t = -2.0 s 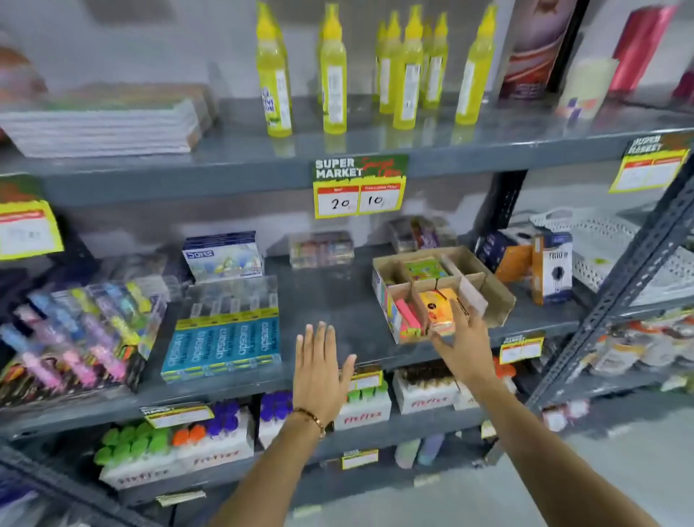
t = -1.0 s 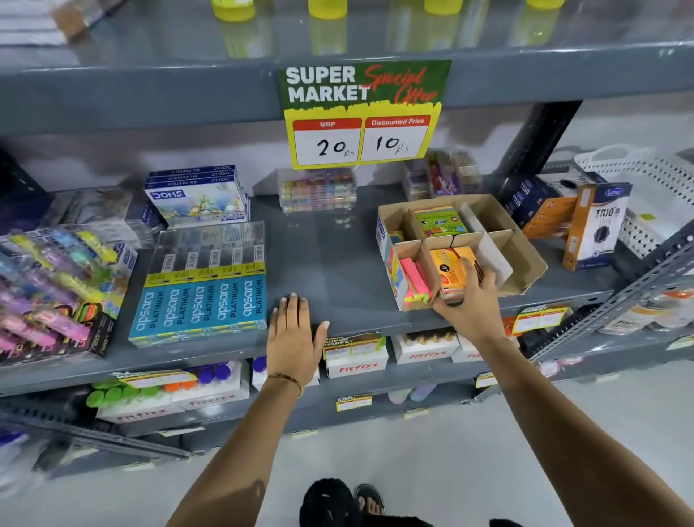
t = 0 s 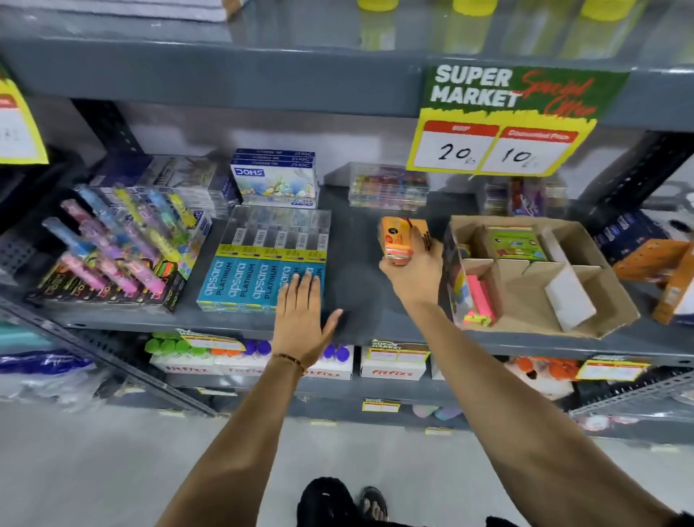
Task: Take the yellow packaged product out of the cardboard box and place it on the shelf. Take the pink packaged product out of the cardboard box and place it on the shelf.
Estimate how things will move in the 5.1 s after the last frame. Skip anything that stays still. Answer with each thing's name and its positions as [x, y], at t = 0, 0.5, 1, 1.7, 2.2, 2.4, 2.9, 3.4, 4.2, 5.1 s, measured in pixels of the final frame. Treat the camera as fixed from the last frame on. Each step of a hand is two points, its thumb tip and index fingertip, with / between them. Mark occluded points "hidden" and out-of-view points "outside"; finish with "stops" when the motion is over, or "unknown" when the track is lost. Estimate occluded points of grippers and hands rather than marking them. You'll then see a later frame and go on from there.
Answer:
orange sticky note pack: [402, 236] [400, 243] [356, 306] [356, 309] [356, 309] [356, 309] [356, 309] [356, 309] hidden hidden
pink sticky note pack: hidden hidden [401, 248] [402, 251] [408, 313] stops
yellow sticky note pack: hidden hidden hidden [398, 253] [398, 253] [399, 250] [365, 244] [356, 263] stops
orange sticky note pack: hidden hidden hidden hidden hidden hidden [405, 245] [401, 246] [358, 306] [356, 308]
left hand: [339, 304]/[312, 281] [344, 310]/[313, 278] [352, 336]/[313, 292] stops
right hand: [383, 261]/[411, 231] [414, 264]/[405, 232] [373, 373]/[355, 334] [424, 277]/[403, 244] [415, 340]/[410, 315] [412, 276]/[406, 240] [397, 290]/[376, 264] [399, 263]/[392, 233] [384, 363]/[363, 333] [433, 310]/[411, 279]

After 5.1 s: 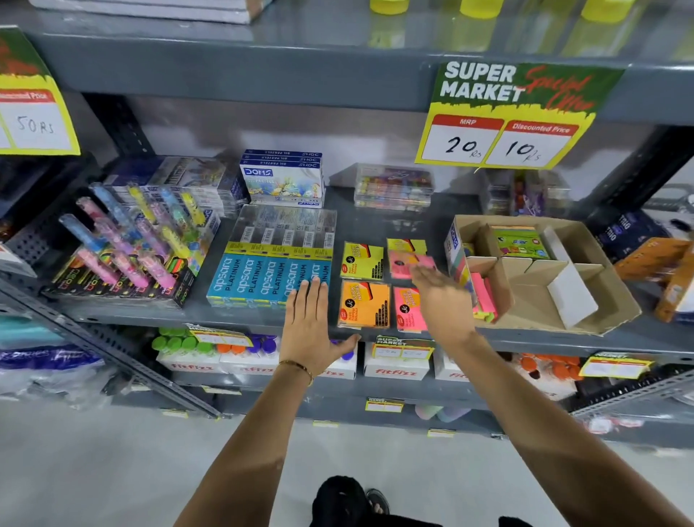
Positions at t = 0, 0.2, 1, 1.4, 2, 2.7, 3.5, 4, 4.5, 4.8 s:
pink sticky note pack: [410, 265] [417, 305] stops
yellow sticky note pack: [407, 248] [407, 248] [404, 255] [393, 242] [359, 253] [361, 254] [536, 291] [526, 299] [537, 306] [537, 306]
left hand: [358, 333]/[318, 287] [359, 333]/[320, 285] [360, 334]/[321, 289] [359, 336]/[319, 289] [359, 335]/[319, 290] [359, 334]/[321, 290] [408, 345]/[378, 288] [407, 337]/[380, 280] [396, 340]/[379, 284] [392, 340]/[379, 284]
right hand: [438, 307]/[417, 277] [439, 353]/[421, 324] [401, 248]/[419, 246] [369, 250]/[404, 255] [337, 262]/[378, 251] [335, 266]/[377, 250] [515, 306]/[545, 293] [498, 310]/[523, 310] [413, 308]/[439, 289] [396, 319]/[436, 302]

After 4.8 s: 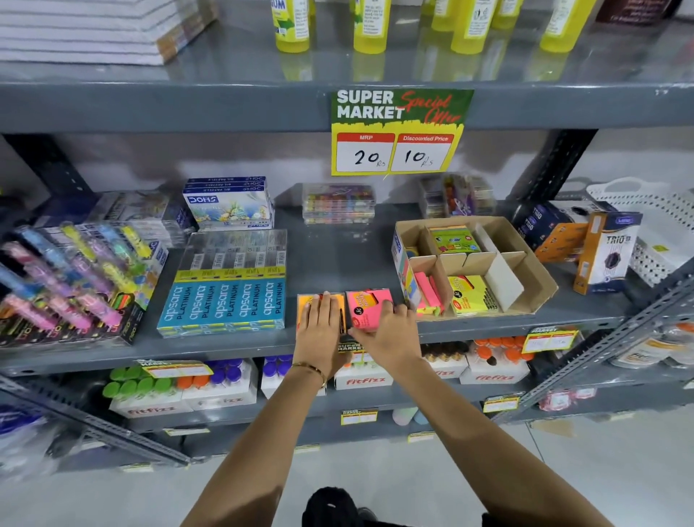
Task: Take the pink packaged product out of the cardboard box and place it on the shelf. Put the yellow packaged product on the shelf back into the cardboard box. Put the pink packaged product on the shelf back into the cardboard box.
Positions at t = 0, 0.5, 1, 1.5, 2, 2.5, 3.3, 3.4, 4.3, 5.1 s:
orange sticky note pack: [321, 311] [321, 311] [321, 311] [321, 311] [321, 311] [321, 311] [317, 310] [318, 309] [471, 285] [470, 284]
pink sticky note pack: [369, 308] [370, 304] [474, 290] [467, 286] [468, 286] [470, 290] [470, 290] [470, 290] hidden hidden
left hand: [351, 346]/[332, 294] [352, 343]/[332, 292] [360, 347]/[333, 292] [359, 346]/[332, 291] [359, 344]/[333, 290] [349, 342]/[323, 284] [278, 362]/[258, 307] [275, 357]/[255, 305] [388, 312]/[377, 298] [395, 301]/[385, 288]
right hand: [351, 325]/[386, 304] [357, 325]/[382, 304] [454, 308]/[475, 297] [444, 303]/[461, 286] [484, 309]/[455, 287] [397, 281]/[393, 269] [288, 329]/[333, 298] [290, 329]/[333, 298] [453, 304]/[488, 274] [494, 285]/[495, 265]

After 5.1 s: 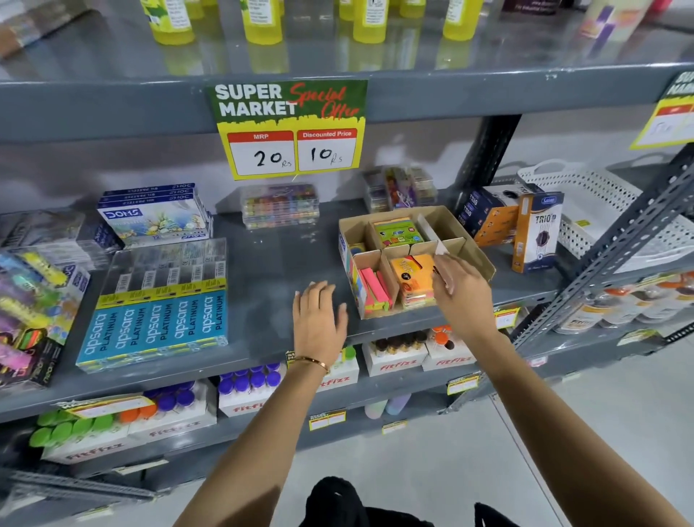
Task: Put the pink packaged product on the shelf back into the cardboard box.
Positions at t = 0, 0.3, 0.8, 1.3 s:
left hand: [342, 301]/[332, 289] [410, 313]/[406, 280] [400, 307]/[403, 281] [404, 309]/[406, 285]
right hand: [435, 274]/[436, 255] [449, 311]/[431, 277] [443, 294]/[431, 272] [440, 323]/[428, 298]

